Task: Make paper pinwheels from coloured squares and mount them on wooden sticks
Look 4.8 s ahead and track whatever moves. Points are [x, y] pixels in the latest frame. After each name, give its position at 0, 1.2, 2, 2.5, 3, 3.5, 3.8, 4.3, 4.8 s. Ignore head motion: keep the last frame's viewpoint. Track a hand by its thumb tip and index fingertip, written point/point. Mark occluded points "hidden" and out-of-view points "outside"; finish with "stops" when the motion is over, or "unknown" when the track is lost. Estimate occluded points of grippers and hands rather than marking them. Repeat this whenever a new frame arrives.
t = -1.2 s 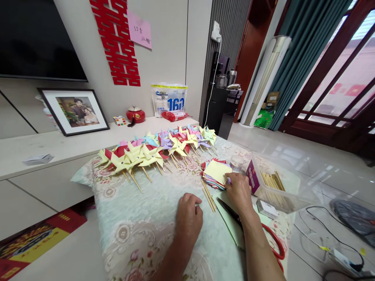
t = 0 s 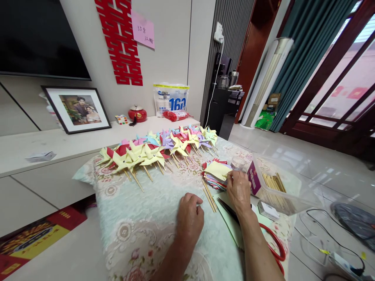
pale yellow paper square: [217, 170] [217, 174] [216, 167] [177, 204] [182, 200] [187, 202] [185, 198] [186, 204] [185, 196]
left hand: [194, 209]/[202, 205] [212, 200]/[221, 186] [202, 195]/[210, 185] [175, 196]/[168, 188] [180, 199]/[172, 186] [178, 202]/[177, 191] [178, 199]/[175, 193] stops
right hand: [231, 176]/[228, 177] [231, 177]/[228, 179] [232, 171]/[230, 173] [192, 202]/[190, 209] [198, 188]/[199, 176] [196, 193]/[197, 180] [193, 193]/[200, 175] [195, 196]/[197, 177] [194, 192]/[195, 178]

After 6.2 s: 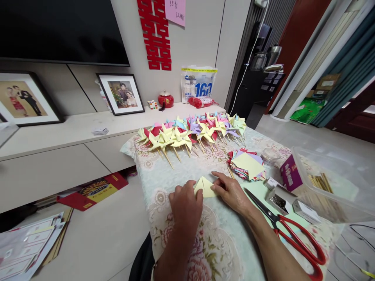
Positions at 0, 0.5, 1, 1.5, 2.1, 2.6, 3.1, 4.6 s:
pale yellow paper square: [204, 188] [203, 188] [201, 188] [201, 190] [202, 190] [208, 174] [208, 175] [208, 180]
left hand: [198, 190]/[196, 184] [194, 192]/[194, 187] [209, 208]/[210, 199] [220, 215]/[212, 197] [216, 213]/[210, 200] [214, 195]/[211, 193] [214, 181]/[211, 185] [209, 185]/[211, 187]
right hand: [213, 186]/[209, 174] [213, 188]/[210, 176] [213, 189]/[209, 177] [214, 190]/[210, 178] [214, 193]/[215, 191] [216, 181]/[221, 184] [215, 183]/[216, 181] [218, 185]/[215, 186]

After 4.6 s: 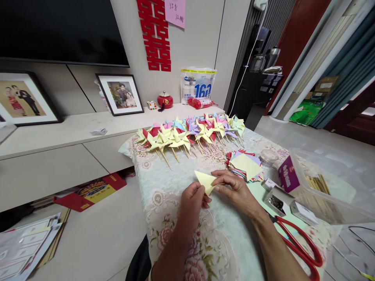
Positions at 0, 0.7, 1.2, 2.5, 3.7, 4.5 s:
pale yellow paper square: [206, 181] [209, 182] [208, 184] [202, 189] [205, 190] [206, 192]
left hand: [207, 186]/[208, 188] [211, 188]/[213, 189] [207, 189]/[206, 187] [198, 214]/[205, 197] [197, 222]/[205, 199] [196, 212]/[204, 194]
right hand: [215, 185]/[213, 187] [215, 185]/[215, 188] [213, 186]/[211, 175] [214, 200]/[202, 195] [214, 210]/[203, 198] [218, 209]/[211, 199]

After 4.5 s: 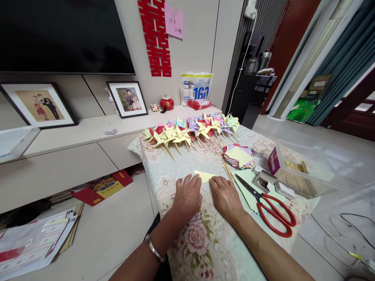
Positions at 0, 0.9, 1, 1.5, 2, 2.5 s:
pale yellow paper square: [204, 176] [202, 176] [203, 176] [207, 185] [206, 245] [200, 248]
left hand: [197, 192]/[203, 178] [197, 192]/[201, 179] [196, 192]/[201, 180] [194, 204]/[194, 189] [196, 250]/[213, 248] [199, 246]/[199, 241]
right hand: [215, 189]/[208, 182] [212, 175]/[211, 173] [211, 175]/[211, 176] [212, 190]/[213, 180] [216, 256]/[208, 228] [279, 221]/[274, 209]

